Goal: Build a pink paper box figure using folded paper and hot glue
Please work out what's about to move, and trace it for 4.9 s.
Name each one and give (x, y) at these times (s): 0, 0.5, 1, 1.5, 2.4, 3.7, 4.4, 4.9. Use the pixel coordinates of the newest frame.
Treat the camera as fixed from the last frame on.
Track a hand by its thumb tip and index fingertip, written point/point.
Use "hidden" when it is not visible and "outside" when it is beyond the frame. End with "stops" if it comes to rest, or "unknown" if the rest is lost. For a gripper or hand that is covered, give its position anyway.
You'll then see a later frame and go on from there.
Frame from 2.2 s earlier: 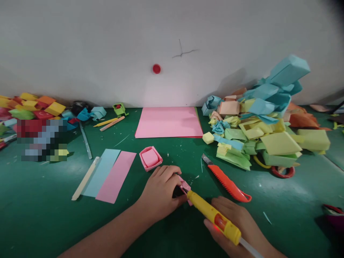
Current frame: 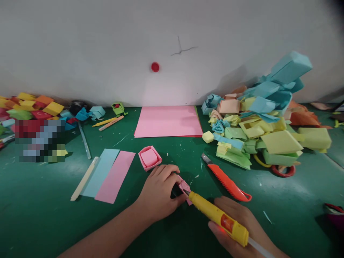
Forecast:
yellow hot glue gun: (221, 219) (220, 219) (220, 218) (220, 218) (223, 215) (227, 218) (229, 224) (276, 210)
folded pink paper strip: (185, 189) (185, 189) (185, 188) (185, 189) (186, 189) (186, 187) (185, 186) (170, 193)
left hand: (182, 193)/(179, 187) (181, 193)/(180, 187) (181, 192)/(180, 186) (182, 193)/(180, 186) (184, 192)/(180, 186) (184, 190)/(182, 183) (183, 191)/(186, 179) (170, 196)/(172, 184)
right hand: (211, 219)/(221, 232) (209, 218)/(225, 232) (209, 218)/(224, 232) (210, 216)/(225, 232) (211, 214)/(227, 230) (214, 216)/(221, 228) (216, 226)/(212, 222) (272, 212)/(267, 204)

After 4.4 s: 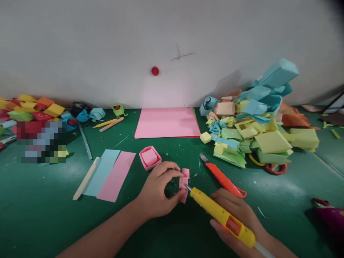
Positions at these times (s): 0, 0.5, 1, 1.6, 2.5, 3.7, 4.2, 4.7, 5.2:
yellow hot glue gun: (225, 218) (270, 206) (263, 227) (275, 243) stops
folded pink paper strip: (184, 184) (170, 189) (179, 210) (193, 221) (198, 172) (176, 191) stops
small pink paper box: (150, 158) (150, 158) (150, 158) (150, 158) (159, 167) (178, 198) (178, 199) stops
left hand: (182, 188)/(185, 178) (171, 192)/(172, 181) (175, 215)/(182, 200) (193, 228)/(190, 210) (159, 174)/(149, 153) (176, 204)/(177, 183) (176, 206)/(178, 182) (175, 217)/(174, 166) (169, 209)/(171, 166)
right hand: (213, 220)/(210, 216) (265, 207)/(260, 199) (281, 234)/(276, 210) (202, 256)/(200, 231) (206, 183)/(200, 176) (191, 195)/(178, 193) (191, 197)/(178, 193) (188, 204)/(177, 184) (184, 210)/(171, 186)

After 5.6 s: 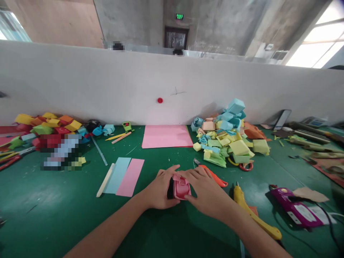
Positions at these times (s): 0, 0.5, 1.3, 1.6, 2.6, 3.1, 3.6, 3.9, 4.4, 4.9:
folded pink paper strip: (181, 181) (180, 183) (180, 182) (180, 183) (181, 187) (185, 187) (186, 187) (186, 188) (190, 182) (187, 177)
small pink paper box: (182, 189) (181, 190) (180, 190) (180, 190) (182, 194) (189, 193) (192, 194) (192, 195) (196, 189) (193, 186)
left hand: (177, 203)/(180, 167) (179, 202)/(180, 169) (177, 202)/(180, 168) (178, 202)/(180, 167) (184, 198)/(181, 182) (181, 196)/(182, 183) (182, 194)/(182, 184) (180, 194)/(181, 183) (184, 190)/(185, 179) (189, 190)/(187, 171)
right hand: (186, 194)/(177, 175) (185, 192)/(174, 177) (185, 191)/(175, 177) (183, 192)/(174, 177) (184, 195)/(175, 183) (190, 193)/(180, 176) (197, 188)/(186, 175) (196, 185)/(184, 174) (193, 194)/(192, 164) (191, 188)/(190, 163)

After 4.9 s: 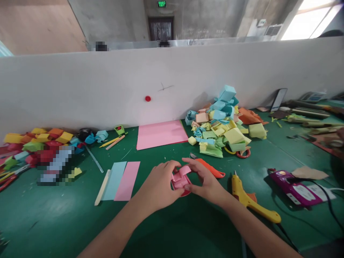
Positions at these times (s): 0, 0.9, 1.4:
folded pink paper strip: (181, 176) (184, 175) (187, 180)
left hand: (183, 188)/(181, 169) (178, 183)/(185, 168) (179, 187)/(191, 169)
right hand: (185, 186)/(183, 161) (186, 186)/(185, 160) (184, 193)/(182, 173)

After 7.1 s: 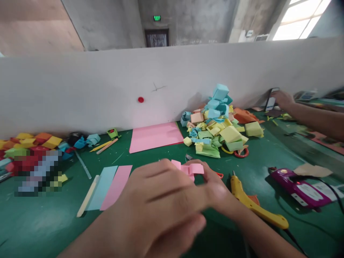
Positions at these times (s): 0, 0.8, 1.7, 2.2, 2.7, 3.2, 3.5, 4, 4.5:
folded pink paper strip: (187, 170) (185, 172) (186, 173) (186, 169) (191, 162) (193, 181) (195, 191) (188, 190) (187, 191)
small pink paper box: (188, 178) (185, 191) (186, 191) (186, 187) (188, 181) (184, 179) (183, 179) (178, 175) (177, 175)
left hand: (184, 216)/(210, 201) (183, 194)/(186, 176) (178, 192)/(185, 176) (184, 190)/(187, 164) (174, 174)/(176, 161) (182, 187)/(183, 170) (178, 186)/(180, 178) (173, 180)/(175, 177) (172, 179)/(175, 178)
right hand: (185, 187)/(184, 171) (184, 188)/(181, 176) (184, 188)/(181, 175) (188, 186)/(182, 175) (191, 175)/(185, 165) (186, 189)/(183, 165) (186, 186)/(182, 167) (191, 185)/(182, 167) (194, 184)/(182, 169)

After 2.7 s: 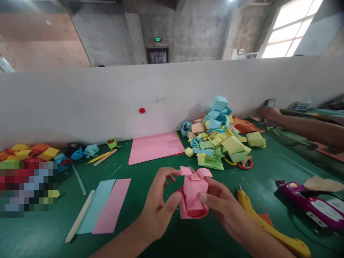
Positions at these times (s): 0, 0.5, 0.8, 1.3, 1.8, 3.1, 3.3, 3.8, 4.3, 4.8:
folded pink paper strip: (196, 176) (199, 199) (202, 210) (194, 209) (192, 210) (195, 237) (196, 239) (197, 235) (197, 236) (189, 203)
small pink paper box: (193, 199) (189, 196) (188, 196) (182, 191) (181, 191) (198, 213) (199, 217) (199, 213) (200, 214) (198, 207)
left hand: (179, 191)/(179, 175) (187, 205)/(187, 185) (182, 204)/(185, 195) (177, 197)/(179, 193) (176, 195)/(179, 195) (193, 214)/(194, 205) (194, 214)/(197, 211) (191, 212)/(197, 211) (190, 212)/(197, 212) (190, 206)/(190, 190)
right hand: (197, 192)/(189, 179) (191, 207)/(187, 179) (192, 204)/(186, 182) (196, 203)/(186, 182) (200, 202)/(186, 184) (200, 210)/(195, 209) (200, 209)/(198, 209) (202, 208)/(197, 206) (202, 196)/(199, 198) (202, 185)/(200, 187)

